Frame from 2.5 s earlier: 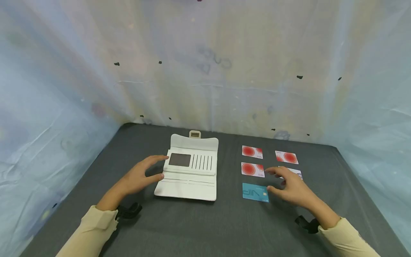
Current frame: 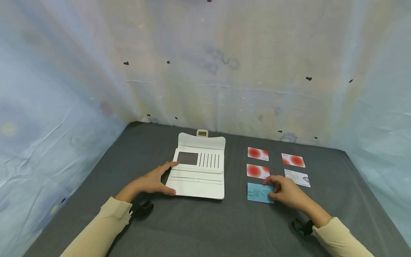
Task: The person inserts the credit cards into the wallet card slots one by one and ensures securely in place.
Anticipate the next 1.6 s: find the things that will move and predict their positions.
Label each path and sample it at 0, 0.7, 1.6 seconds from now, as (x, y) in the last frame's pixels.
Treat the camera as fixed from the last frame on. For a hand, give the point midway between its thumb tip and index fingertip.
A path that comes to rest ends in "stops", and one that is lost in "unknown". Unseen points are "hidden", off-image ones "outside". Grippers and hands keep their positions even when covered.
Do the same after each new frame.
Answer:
teal VIP card: (261, 193) (252, 186) (230, 175)
right hand: (264, 191) (258, 183) (237, 174)

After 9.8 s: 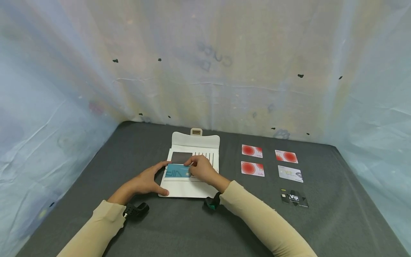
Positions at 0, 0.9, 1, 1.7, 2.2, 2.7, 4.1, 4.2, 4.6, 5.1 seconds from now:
right hand: (184, 168) (184, 170) (184, 170) (183, 172) (182, 173) (182, 175) (182, 178) (182, 177) (184, 173) (194, 169)

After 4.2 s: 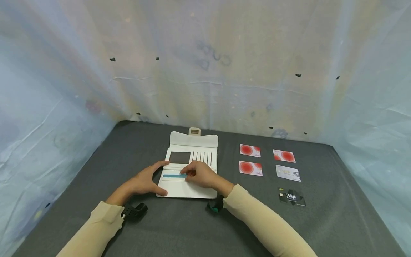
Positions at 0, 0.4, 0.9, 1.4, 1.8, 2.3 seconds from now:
right hand: (180, 177) (182, 173) (193, 169) (200, 165) (207, 161) (217, 158)

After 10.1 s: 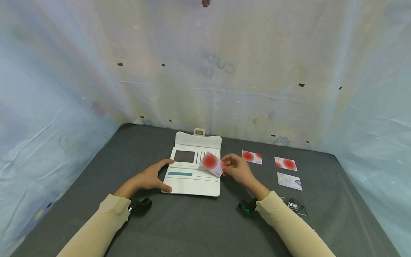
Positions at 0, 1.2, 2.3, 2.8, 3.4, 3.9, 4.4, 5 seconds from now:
red and white card: (214, 164) (209, 168) (207, 170) stops
right hand: (219, 165) (214, 169) (212, 167) stops

